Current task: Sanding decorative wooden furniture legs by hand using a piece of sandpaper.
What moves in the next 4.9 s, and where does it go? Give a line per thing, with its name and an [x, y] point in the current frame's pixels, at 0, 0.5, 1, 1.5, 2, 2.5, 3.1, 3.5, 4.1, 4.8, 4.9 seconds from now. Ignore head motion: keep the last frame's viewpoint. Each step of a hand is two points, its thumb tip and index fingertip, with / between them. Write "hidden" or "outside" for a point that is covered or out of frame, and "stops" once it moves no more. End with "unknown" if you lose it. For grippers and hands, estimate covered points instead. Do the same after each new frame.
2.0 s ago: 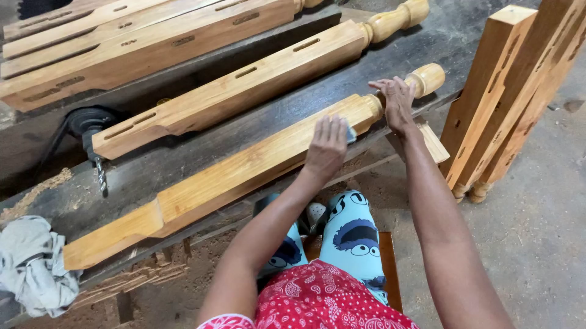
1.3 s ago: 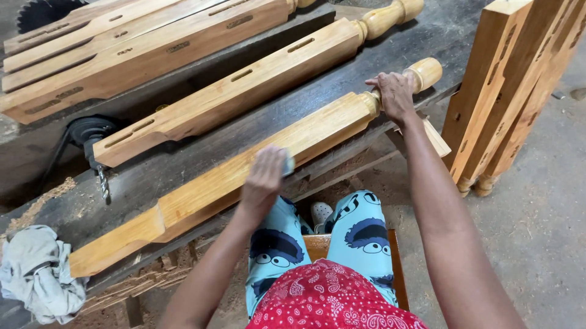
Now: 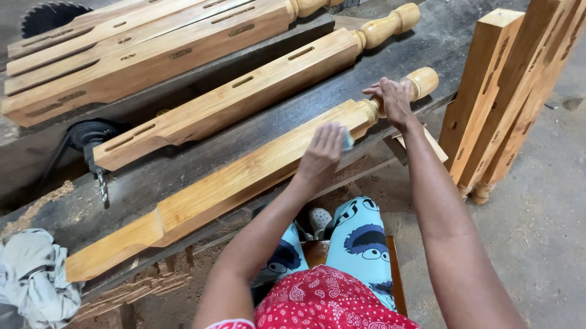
small grey-blue piece of sandpaper: [345, 139] [219, 203] [326, 146] [361, 131] [212, 205] [324, 152] [342, 140] [215, 202] [349, 122] [250, 171] [214, 190]
left hand: [340, 143]/[341, 126] [206, 210]/[214, 192] [322, 143]/[320, 134] [355, 131]/[357, 116] [202, 216]/[208, 196] [322, 152]/[319, 140] [334, 141]/[337, 127] [209, 210]/[212, 192] [343, 125]/[342, 120] [249, 172]/[248, 158] [216, 193]/[213, 178]
right hand: [387, 75]/[364, 95] [377, 83]/[360, 98] [374, 84]/[361, 96] [383, 79]/[363, 94] [371, 88]/[359, 98] [368, 93]/[362, 96] stops

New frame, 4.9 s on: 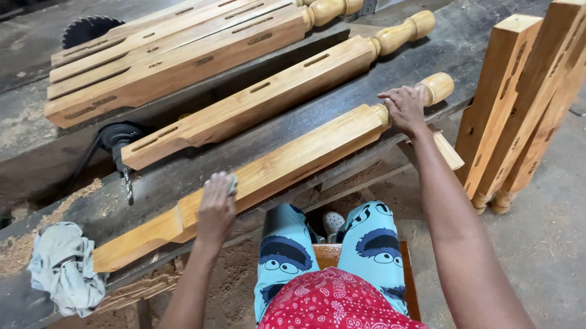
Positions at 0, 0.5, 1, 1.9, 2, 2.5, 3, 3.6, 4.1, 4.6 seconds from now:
small grey-blue piece of sandpaper: [232, 186] [291, 152] [381, 105] [242, 181] [273, 166] [382, 111] [258, 173] [299, 154] [381, 104] [250, 173]
left hand: [233, 189]/[231, 174] [290, 154]/[290, 144] [375, 109]/[370, 102] [244, 184]/[243, 175] [277, 167]/[274, 157] [375, 116]/[373, 112] [251, 176]/[254, 162] [300, 154]/[299, 146] [379, 112]/[375, 103] [247, 177]/[246, 164]

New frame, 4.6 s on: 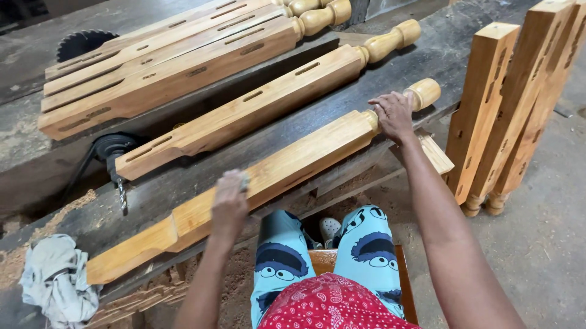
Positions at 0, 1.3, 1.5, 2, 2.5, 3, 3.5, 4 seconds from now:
small grey-blue piece of sandpaper: [244, 183] [337, 131] [279, 160] [227, 191] [366, 120] [286, 157] [237, 183] [367, 115]
left hand: [240, 187]/[240, 174] [339, 136]/[333, 128] [282, 163]/[281, 152] [226, 195]/[225, 183] [362, 120]/[358, 113] [288, 159]/[286, 149] [238, 185]/[236, 179] [361, 120]/[359, 109]

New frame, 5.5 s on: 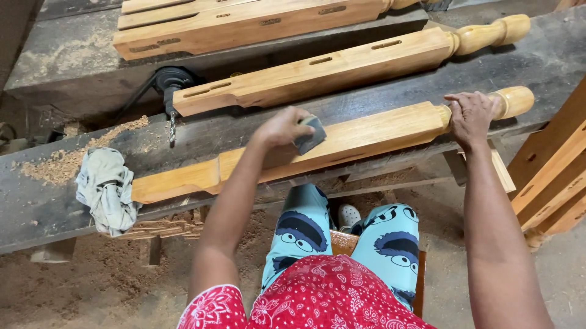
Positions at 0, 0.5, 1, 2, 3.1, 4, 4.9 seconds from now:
small grey-blue piece of sandpaper: [309, 134] [313, 135] [284, 140] [283, 140] [245, 147] [239, 145] [367, 119]
left hand: [312, 129]/[313, 126] [327, 116]/[309, 130] [293, 118]/[283, 133] [285, 111]/[294, 123] [242, 118]/[243, 134] [233, 119]/[234, 134] [359, 93]/[362, 102]
right hand: [451, 102]/[444, 99] [449, 103]/[442, 100] [440, 85]/[443, 111] [435, 93]/[441, 109] [442, 90]/[445, 115] [447, 93]/[452, 104] [440, 94]/[444, 103]

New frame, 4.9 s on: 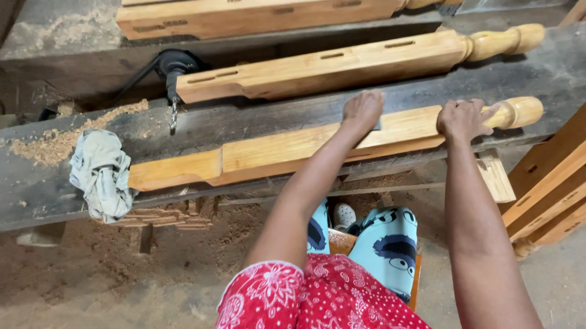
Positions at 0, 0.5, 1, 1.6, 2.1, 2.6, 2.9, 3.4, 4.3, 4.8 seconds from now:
small grey-blue piece of sandpaper: [375, 124] [247, 145] [350, 136] [241, 151] [308, 149] [313, 154] [237, 162] [343, 154] [256, 157] [372, 140]
left hand: [370, 98]/[372, 107] [241, 114]/[240, 129] [348, 104]/[349, 118] [235, 124]/[235, 137] [306, 118]/[305, 132] [310, 120]/[307, 133] [227, 133]/[228, 143] [337, 120]/[336, 133] [251, 124]/[251, 137] [373, 104]/[373, 118]
right hand: [453, 105]/[455, 114] [451, 109]/[450, 115] [454, 105]/[453, 118] [452, 106]/[452, 111] [453, 108]/[452, 117] [457, 106]/[454, 122] [454, 107]/[452, 119] [454, 108]/[459, 116] [455, 111]/[451, 128] [455, 107]/[461, 115]

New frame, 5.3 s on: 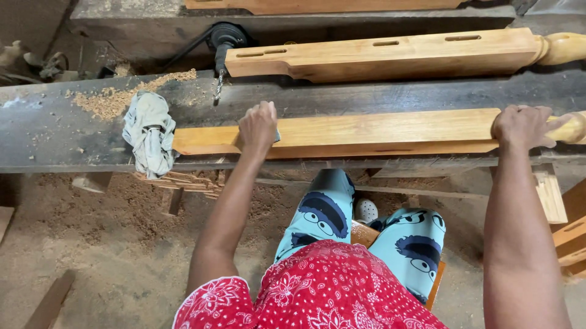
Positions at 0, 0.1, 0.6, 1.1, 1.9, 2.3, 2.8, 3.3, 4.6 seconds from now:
small grey-blue piece of sandpaper: [276, 136] [277, 138] [417, 132] [282, 126] [409, 122] [285, 113] [377, 113] [374, 116] [348, 113]
left hand: [270, 105]/[268, 113] [273, 106]/[272, 116] [420, 100]/[416, 115] [277, 97]/[276, 104] [414, 88]/[412, 103] [279, 85]/[280, 98] [381, 81]/[378, 100] [379, 85]/[376, 99] [348, 86]/[348, 97]
right hand: [515, 111]/[510, 122] [513, 109]/[511, 116] [514, 110]/[513, 120] [517, 115]/[512, 124] [515, 110]/[520, 118] [517, 108]/[516, 113] [517, 110]/[515, 117] stops

